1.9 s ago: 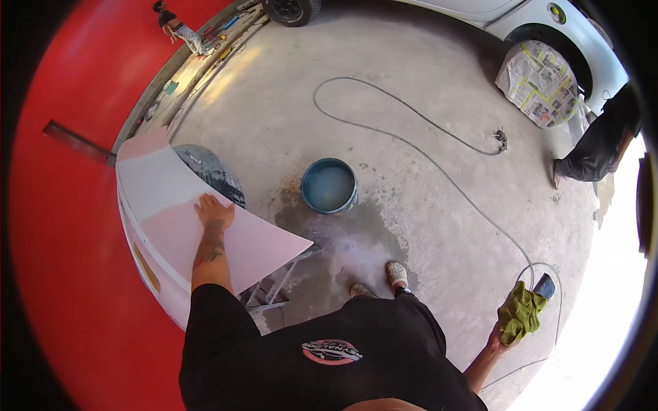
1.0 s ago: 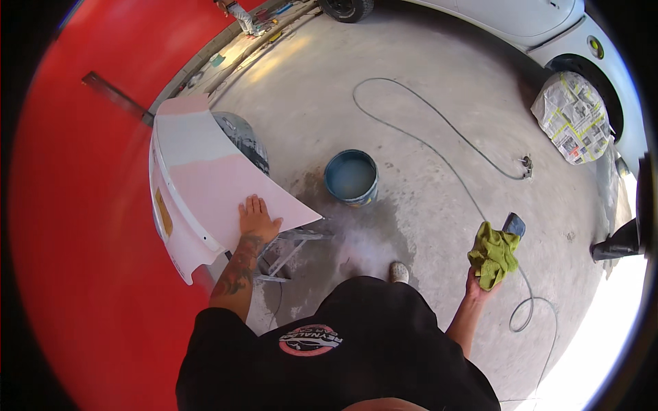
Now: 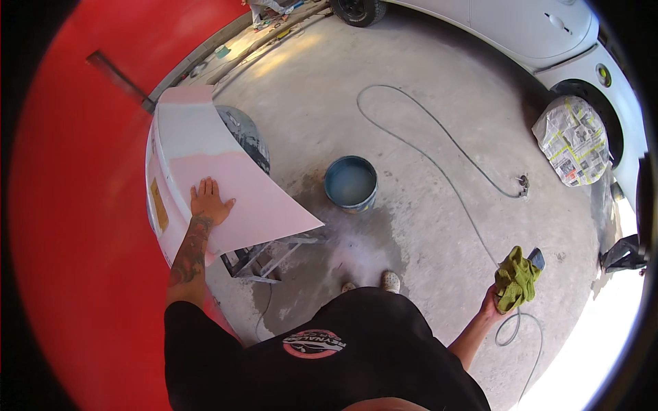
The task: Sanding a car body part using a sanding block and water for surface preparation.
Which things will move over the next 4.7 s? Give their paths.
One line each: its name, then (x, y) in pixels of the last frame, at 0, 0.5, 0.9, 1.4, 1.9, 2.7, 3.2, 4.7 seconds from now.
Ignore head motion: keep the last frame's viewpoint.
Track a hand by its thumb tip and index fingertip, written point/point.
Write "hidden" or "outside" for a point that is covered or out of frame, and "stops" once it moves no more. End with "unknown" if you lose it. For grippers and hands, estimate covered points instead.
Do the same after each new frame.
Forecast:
green cloth: (516, 278) (532, 346) (545, 355) (536, 311) (528, 288) (478, 260) (372, 241) (371, 103)
long wooden sanding block: (534, 262) (552, 338) (565, 343) (557, 296) (545, 274) (493, 227) (386, 224) (423, 77)
left hand: (232, 199)/(212, 179) (219, 163)/(200, 150) unknown
right hand: (519, 294)/(520, 280) (529, 362)/(535, 349) (545, 367)/(551, 354) (542, 322)/(543, 307) (532, 301)/(532, 287) (496, 268)/(484, 251) (400, 233)/(388, 223) (429, 77)/(422, 74)

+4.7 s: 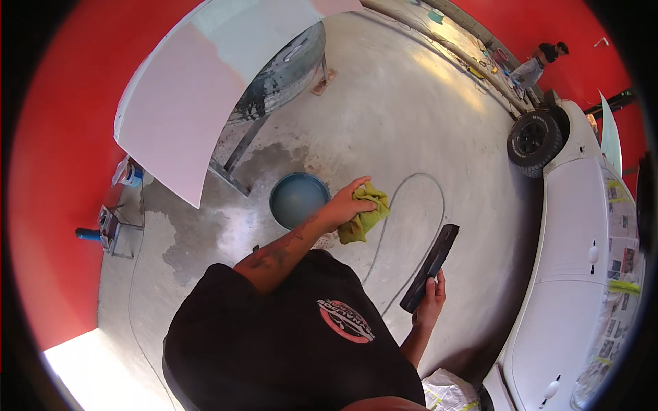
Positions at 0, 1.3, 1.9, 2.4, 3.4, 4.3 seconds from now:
green cloth: (364, 213) (367, 163) (313, 104) (291, 105) (218, 25) (216, 19)
long wooden sanding block: (430, 268) (449, 146) (432, 98) (401, 63) (319, 15) (209, 32)
left hand: (375, 206)/(371, 180) (361, 150)/(341, 144) (301, 93)/(290, 94) (276, 98)/(267, 102) (219, 18)/(189, 32) (215, 38)/(210, 43)
right hand: (428, 278)/(435, 265) (456, 147)/(450, 141) (437, 102)/(432, 99) (404, 67)/(400, 65) (327, 16)/(317, 16) (223, 44)/(212, 29)

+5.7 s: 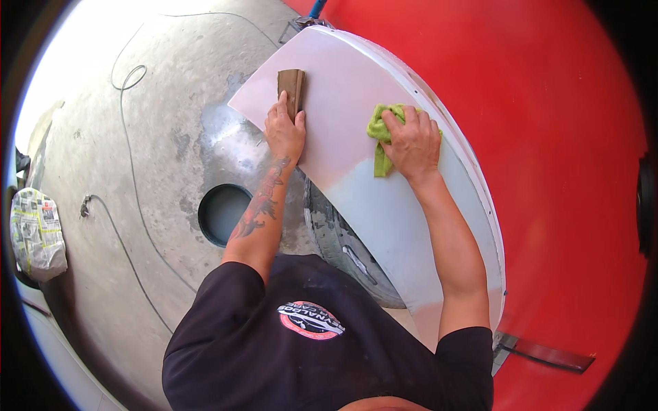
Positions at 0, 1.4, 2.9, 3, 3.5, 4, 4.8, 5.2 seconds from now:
green cloth: (389, 125) (457, 157) (427, 108) (467, 159) (490, 205) (491, 206) (494, 207) (496, 210)
long wooden sanding block: (291, 101) (324, 117) (284, 65) (284, 62) (300, 54) (291, 77) (251, 76) (286, 86)
left hand: (300, 113)/(282, 93) (324, 134)/(312, 103) (297, 71)/(284, 56) (301, 70)/(287, 54) (310, 67)/(298, 48) (298, 88)/(283, 70) (266, 79)/(251, 67) (290, 95)/(276, 75)
right hand: (389, 141)/(380, 108) (446, 169)/(459, 138) (421, 117)/(430, 97) (456, 163)/(470, 147) (477, 207)/(497, 193) (478, 209)/(498, 193) (482, 213)/(500, 197) (483, 213)/(502, 198)

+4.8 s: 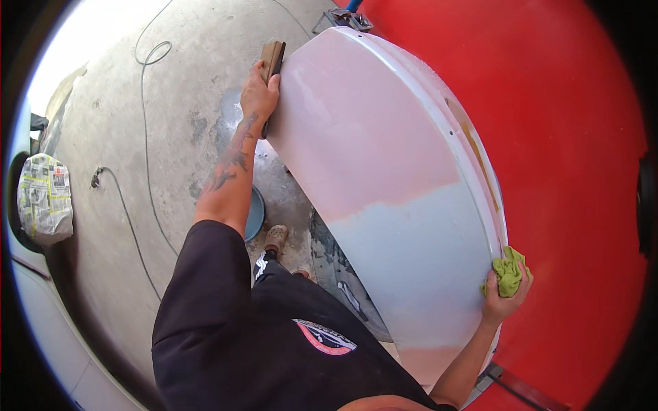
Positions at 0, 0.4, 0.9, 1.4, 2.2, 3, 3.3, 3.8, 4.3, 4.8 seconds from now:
long wooden sanding block: (269, 78) (306, 95) (323, 61) (314, 48) (409, 164) (428, 165) (383, 61) (361, 81) (331, 75) (314, 86)
left hand: (286, 83)/(270, 67) (309, 106)/(295, 81) (332, 78)/(321, 52) (329, 58)/(313, 37) (402, 164)/(412, 133) (427, 185)/(445, 155) (393, 72)/(382, 41) (368, 97)/(358, 64) (340, 87)/(325, 62) (324, 96)/(305, 73)

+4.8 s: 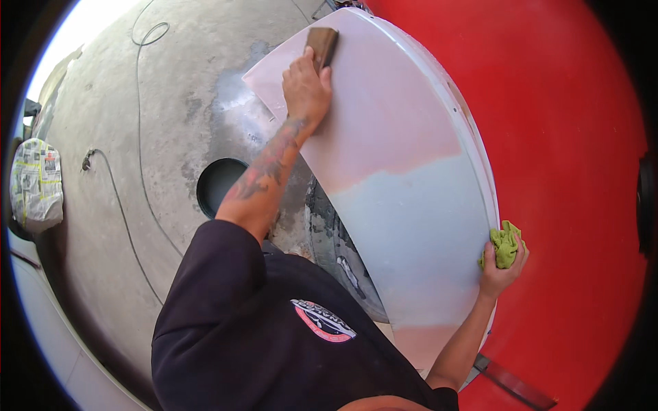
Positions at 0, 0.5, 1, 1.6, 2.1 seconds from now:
long wooden sanding block: (318, 62) (288, 65) (271, 78) (303, 109) (324, 99)
left hand: (327, 71)/(310, 49) (299, 69)/(280, 53) (279, 81)/(261, 69) (312, 121)/(294, 97) (325, 111)/(309, 83)

